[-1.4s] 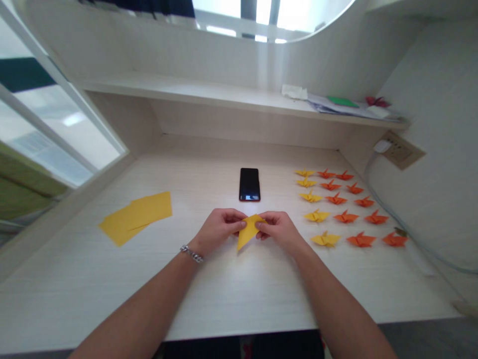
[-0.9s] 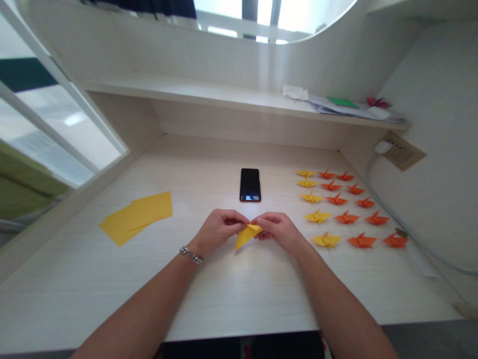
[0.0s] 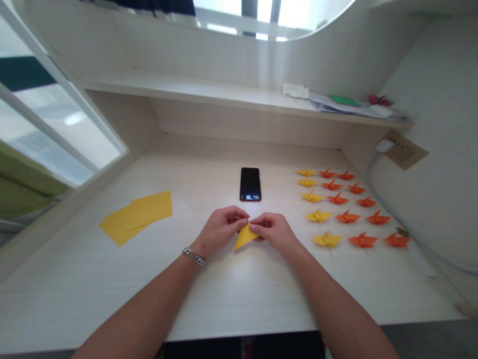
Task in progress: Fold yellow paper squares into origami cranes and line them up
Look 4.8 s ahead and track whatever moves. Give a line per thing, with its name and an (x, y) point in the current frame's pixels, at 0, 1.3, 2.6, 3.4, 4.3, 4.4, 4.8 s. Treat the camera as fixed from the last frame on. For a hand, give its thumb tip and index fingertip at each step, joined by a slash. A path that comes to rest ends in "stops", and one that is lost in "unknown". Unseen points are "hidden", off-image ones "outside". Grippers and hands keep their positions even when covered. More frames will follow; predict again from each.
left hand: (249, 222)/(249, 219) (251, 223)/(251, 221) (252, 224)/(252, 226) (252, 224)/(251, 227) stops
right hand: (249, 227)/(249, 225) (254, 224)/(256, 218) (253, 224)/(256, 218) (253, 224)/(256, 219) (253, 221)/(254, 226) stops

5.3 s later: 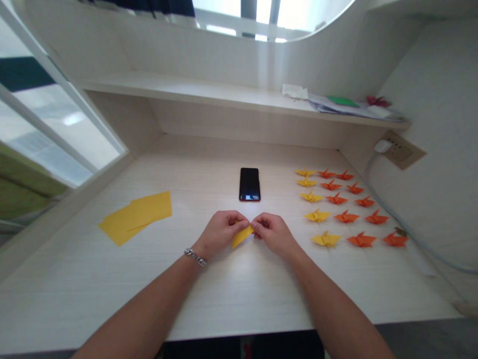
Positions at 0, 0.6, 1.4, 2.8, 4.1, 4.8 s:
partly folded yellow paper: (242, 235) (246, 229) (248, 235) (252, 238) (252, 216) (252, 215)
left hand: (249, 223)/(250, 226) (246, 213)/(248, 220) (251, 224)/(250, 229) (246, 230)/(250, 234) (256, 231)/(251, 221) (253, 229)/(249, 221)
right hand: (252, 224)/(252, 228) (254, 221)/(254, 225) (253, 227)/(252, 230) (263, 227)/(263, 230) (252, 220)/(251, 219) (252, 221)/(251, 216)

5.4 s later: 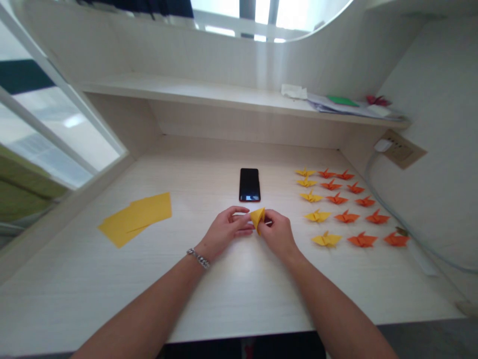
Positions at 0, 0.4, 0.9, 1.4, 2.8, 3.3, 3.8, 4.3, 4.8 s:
partly folded yellow paper: (257, 217) (255, 220) (256, 225) (255, 228) (255, 230) (248, 214) (249, 218) (250, 221) (249, 223)
left hand: (251, 219)/(250, 214) (249, 216)/(250, 216) (251, 222)/(252, 216) (251, 224)/(251, 216) (250, 225)/(253, 221) (243, 212)/(243, 210) (251, 221)/(250, 218) (255, 229)/(252, 220) (254, 221)/(253, 219)
right hand: (260, 221)/(253, 218) (257, 222)/(250, 216) (255, 223)/(253, 211) (255, 224)/(254, 213) (253, 225)/(254, 220) (256, 216)/(257, 208) (256, 217)/(260, 205) (257, 216)/(257, 213) (256, 217)/(254, 213)

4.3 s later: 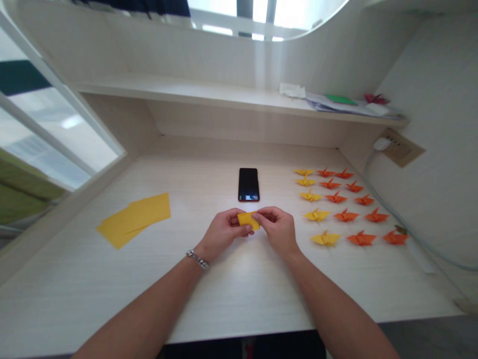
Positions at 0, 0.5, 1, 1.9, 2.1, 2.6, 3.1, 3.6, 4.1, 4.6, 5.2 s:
left hand: (253, 229)/(251, 220) (253, 221)/(252, 219) (253, 221)/(252, 220) (253, 221)/(253, 222) (254, 221)/(254, 222) (253, 222)/(253, 222) (254, 223)/(253, 221) (252, 220)/(250, 222) (257, 228)/(252, 225) (255, 225)/(254, 226) (252, 219)/(251, 221)
right hand: (256, 216)/(256, 212) (255, 217)/(253, 213) (254, 217)/(253, 213) (253, 216)/(251, 214) (253, 216)/(252, 215) (253, 216)/(251, 215) (255, 214)/(254, 215) (260, 210)/(259, 211) (260, 211)/(259, 211) (253, 217)/(254, 218) (247, 224)/(251, 226)

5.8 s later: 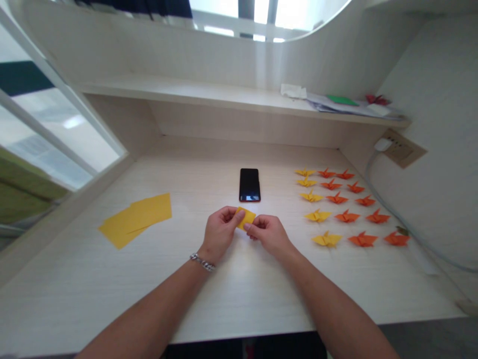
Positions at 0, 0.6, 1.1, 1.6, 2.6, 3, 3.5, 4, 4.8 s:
right hand: (244, 226)/(251, 232) (250, 218)/(255, 223) (251, 217)/(254, 221) (250, 219)/(253, 222) (246, 224)/(252, 227) (251, 216)/(255, 223) (257, 208)/(256, 213) (254, 206)/(255, 205) (253, 213)/(253, 213)

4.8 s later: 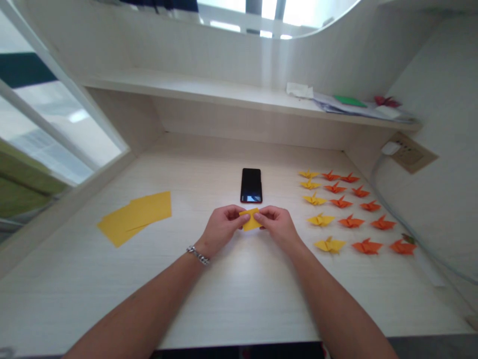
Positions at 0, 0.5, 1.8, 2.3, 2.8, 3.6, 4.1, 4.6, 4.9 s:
partly folded yellow paper: (251, 219) (252, 224) (248, 230) (247, 231) (247, 230) stops
left hand: (252, 217)/(250, 217) (249, 219)/(250, 215) (245, 223)/(247, 220) (244, 224)/(246, 221) (244, 222)/(248, 220) (246, 217)/(250, 214) (245, 212)/(248, 208) (249, 217)/(247, 212) (247, 212)/(248, 208)
right hand: (254, 215)/(254, 215) (254, 219)/(255, 219) (254, 226)/(251, 218) (251, 228)/(249, 221) (255, 224)/(252, 221) (251, 222)/(252, 220) stops

